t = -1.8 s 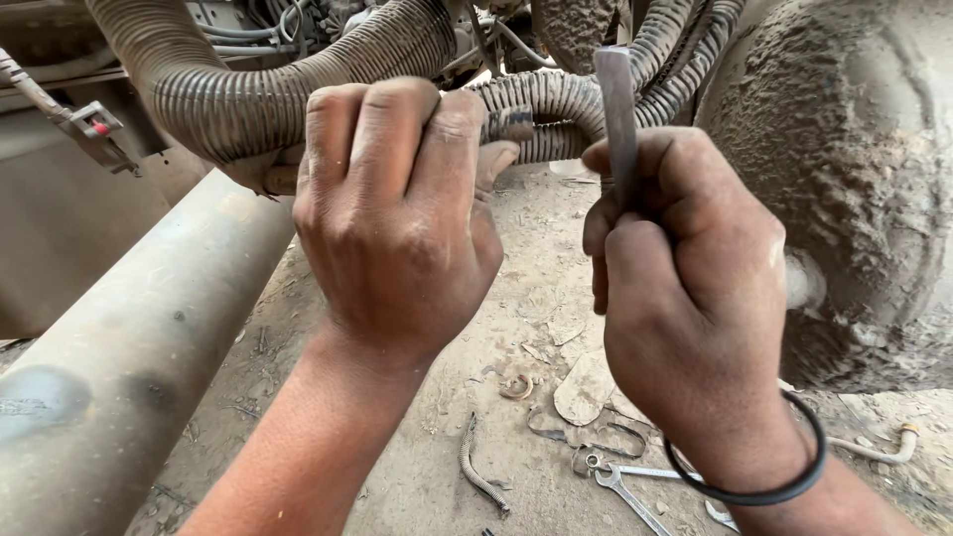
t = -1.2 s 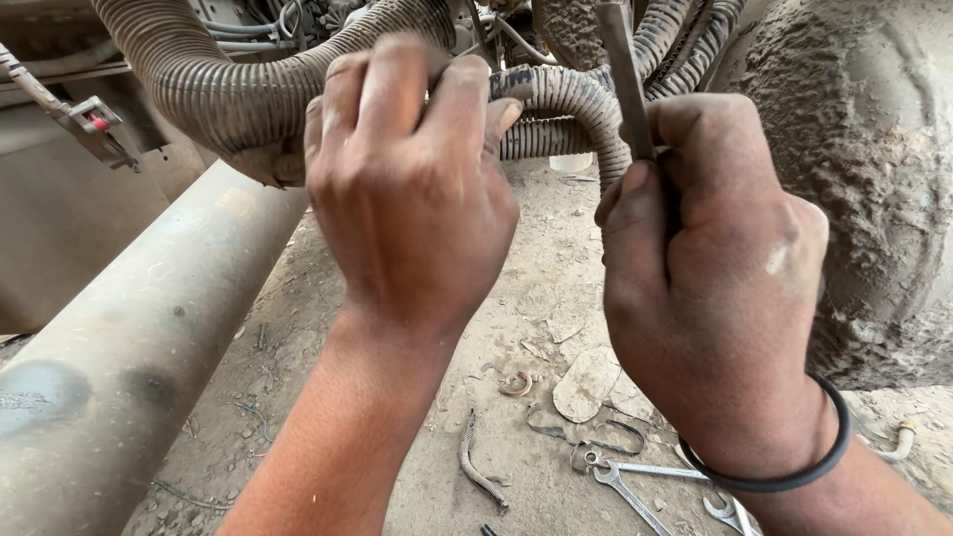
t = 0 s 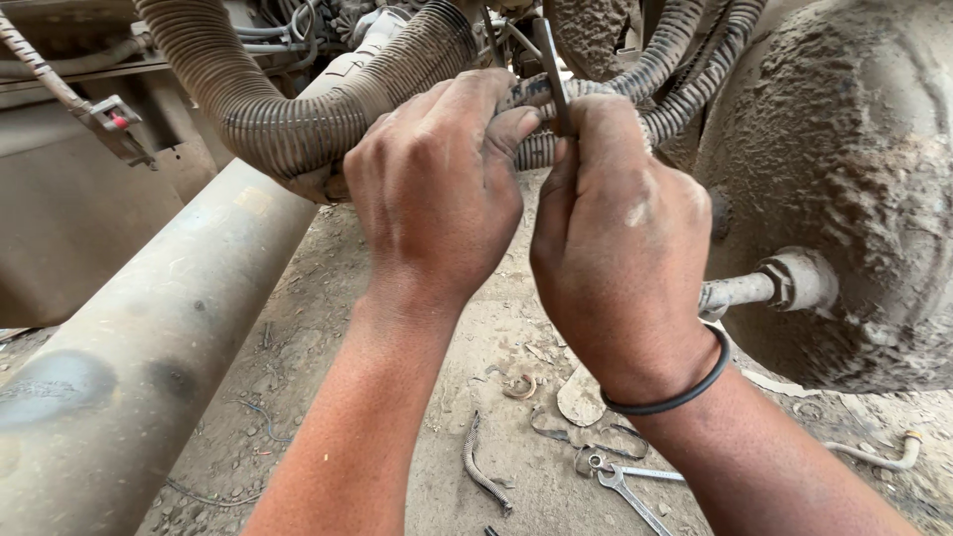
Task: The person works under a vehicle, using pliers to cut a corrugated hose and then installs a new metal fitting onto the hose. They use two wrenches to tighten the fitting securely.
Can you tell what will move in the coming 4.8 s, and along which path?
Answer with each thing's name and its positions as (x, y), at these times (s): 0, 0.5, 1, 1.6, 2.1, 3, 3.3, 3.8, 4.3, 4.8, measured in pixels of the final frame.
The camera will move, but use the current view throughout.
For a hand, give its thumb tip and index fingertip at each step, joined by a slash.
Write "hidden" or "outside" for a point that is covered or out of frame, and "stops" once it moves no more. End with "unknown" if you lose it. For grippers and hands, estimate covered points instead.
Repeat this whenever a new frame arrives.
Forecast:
flat metal hacksaw blade: (555, 86) (557, 86) (550, 78) (551, 87) (555, 82) (550, 85) (563, 104) (576, 101) (553, 98) (545, 86)
thin corrugated hose: (573, 92) (576, 91) (567, 90) (572, 94) (552, 94) (544, 91) (559, 94) (561, 107) (569, 104) (558, 99)
left hand: (531, 102)/(506, 79) (530, 95)/(504, 77) (527, 95)/(509, 75) (527, 96)/(513, 84) (508, 102)/(507, 94) (511, 99)/(499, 85) (534, 96)/(513, 99) (529, 112)/(514, 102) (530, 114)/(511, 104) (520, 106)/(510, 99)
right hand: (565, 138)/(569, 137) (563, 127)/(563, 123) (564, 119)/(551, 120) (566, 133)/(554, 149) (576, 121)/(577, 151) (569, 122)/(576, 139) (577, 119)/(592, 144) (595, 135)/(594, 145) (567, 140)/(572, 140) (557, 136)/(554, 139)

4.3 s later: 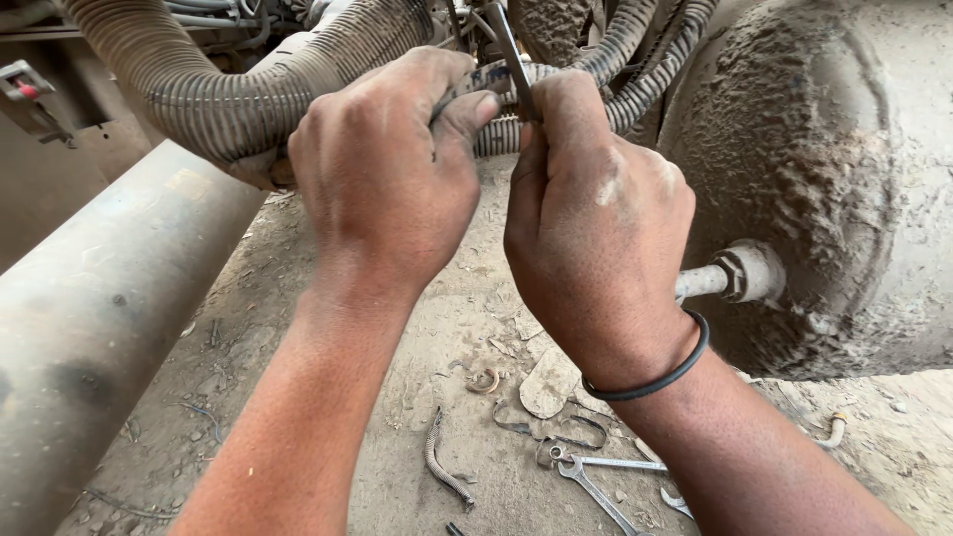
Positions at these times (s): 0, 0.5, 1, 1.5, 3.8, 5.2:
flat metal hacksaw blade: (515, 69) (507, 53) (510, 49) (556, 366) outside hidden
thin corrugated hose: (533, 77) (521, 71) (507, 72) (543, 85) hidden hidden
small clear plastic bag with red print: hidden hidden (703, 503) (703, 503) (789, 502) outside
left hand: (491, 87)/(471, 76) (480, 78)/(469, 70) (480, 75)/(471, 80) (468, 121)/(492, 84) unknown
right hand: (531, 116)/(536, 117) (519, 110)/(517, 113) (526, 94)/(530, 117) (536, 386)/(534, 370) (826, 500)/(842, 514) outside

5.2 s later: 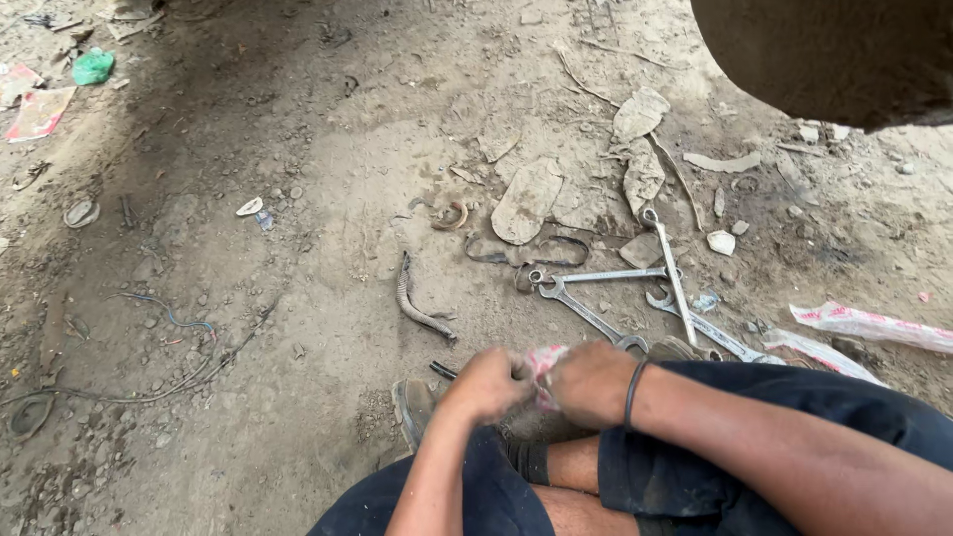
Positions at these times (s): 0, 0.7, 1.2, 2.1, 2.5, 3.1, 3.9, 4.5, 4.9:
small clear plastic bag with red print: (543, 372) (535, 376) (543, 373) (530, 378) (536, 379) (538, 374) (533, 380) (529, 382) (528, 387)
left hand: (525, 392)/(521, 399) (501, 345)/(492, 341) (523, 378)/(517, 354) (509, 399)/(510, 358) (513, 399)/(512, 353) (504, 390)/(513, 359) (500, 398)/(508, 362) stops
right hand: (568, 398)/(567, 391) (578, 379)/(580, 375) (561, 365)/(568, 374) (549, 364)/(553, 364) (550, 366)/(553, 366) (549, 348)/(554, 352) (551, 367)/(553, 368) (552, 379)/(552, 375) (546, 386)/(550, 384)

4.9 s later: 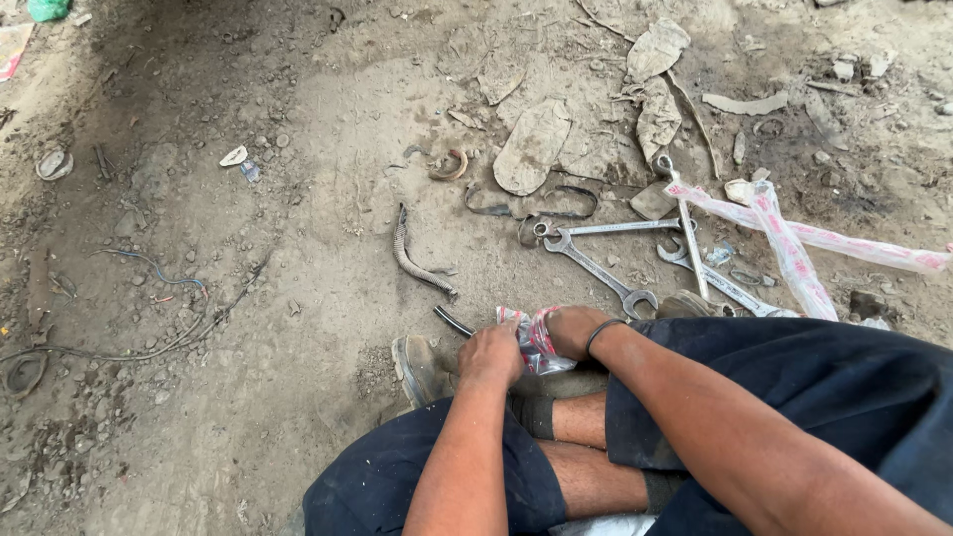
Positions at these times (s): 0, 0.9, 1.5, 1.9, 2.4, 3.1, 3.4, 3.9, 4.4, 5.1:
small clear plastic bag with red print: (536, 341) (548, 320) (538, 325) (547, 324) (553, 331) (547, 332) (551, 344) (531, 339) (535, 343) (542, 337)
small metal hose fitting: hidden (586, 262) hidden hidden hidden hidden hidden hidden hidden (579, 319)
left hand: (504, 353)/(515, 319) (495, 339)/(503, 316) (497, 332)/(501, 318) (522, 331)/(512, 311) (535, 311)/(536, 316) (530, 299)/(529, 303) (538, 309)/(537, 307) (519, 301)/(516, 307) (512, 337)/(502, 340) (520, 334)/(500, 329)
right hand: (554, 339)/(558, 338) (586, 253)/(569, 269) (541, 314)/(536, 309) (559, 300)/(547, 297) (551, 286)/(541, 295) (544, 312)/(542, 314) (548, 326)/(545, 322) (544, 339)/(550, 338) (558, 343)/(557, 343) (554, 318)/(553, 323)

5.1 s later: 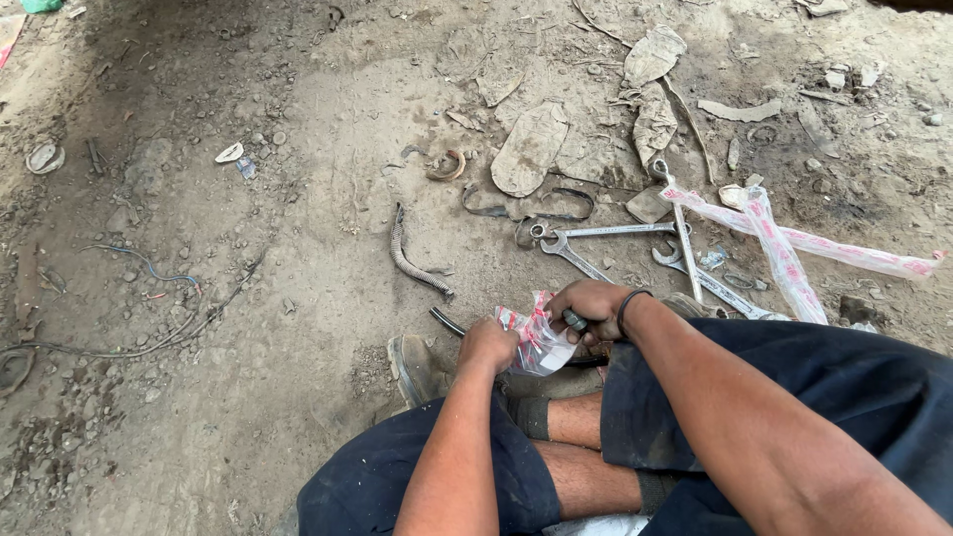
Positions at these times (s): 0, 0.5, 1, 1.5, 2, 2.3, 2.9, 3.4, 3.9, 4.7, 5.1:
small clear plastic bag with red print: (538, 338) (530, 340) (545, 353) (535, 346) (538, 354) (534, 340) (533, 312) (538, 307) (524, 305) (537, 319) (535, 326)
small metal hose fitting: (575, 320) hidden hidden hidden hidden (573, 345) (568, 332) (564, 322) (568, 307) (563, 247) (580, 288)
left hand: (516, 335)/(495, 329) (512, 324)/(508, 321) (530, 318)/(512, 314) (518, 328)/(520, 335) (519, 343)/(511, 325) (519, 333)/(524, 327) (520, 321)/(511, 300) (521, 308)/(515, 286) (489, 299)/(491, 285) (533, 287)/(519, 270) (528, 296)/(511, 302)
right hand: (549, 319)/(548, 324) (549, 335)/(542, 320) (579, 360)/(579, 354) (555, 342)/(559, 337) (554, 359)/(556, 362) (543, 328)/(543, 341) (545, 316)/(548, 323) (541, 309)/(545, 315) (540, 298)/(545, 303) (574, 213)/(549, 230) (542, 274)/(547, 283)

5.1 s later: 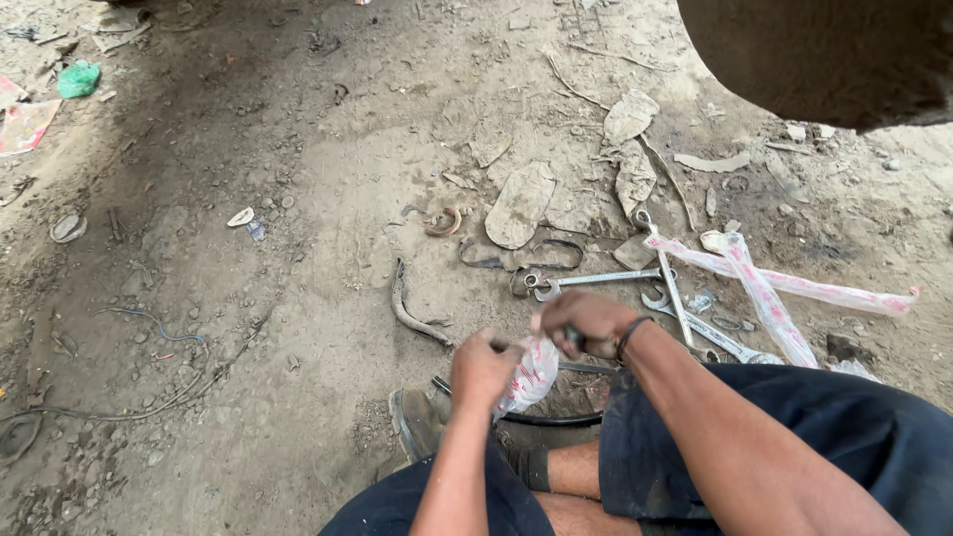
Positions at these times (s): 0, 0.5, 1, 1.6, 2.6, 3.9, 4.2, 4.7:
small clear plastic bag with red print: (532, 375) (546, 385) (527, 372) (515, 376) (505, 360) (510, 361) stops
left hand: (523, 346)/(507, 353) (493, 381)/(481, 346) (500, 376)/(501, 361) (490, 375)/(485, 363) (493, 380)/(486, 358) (502, 380)/(494, 364) (493, 383)/(489, 363) (494, 383)/(490, 365)
right hand: (536, 324)/(541, 332) (599, 367)/(603, 370) (549, 359)/(542, 358) (523, 379)/(530, 374) (522, 381)/(527, 377) (526, 378)/(528, 371) (525, 377)/(531, 374) (534, 380)/(538, 378)

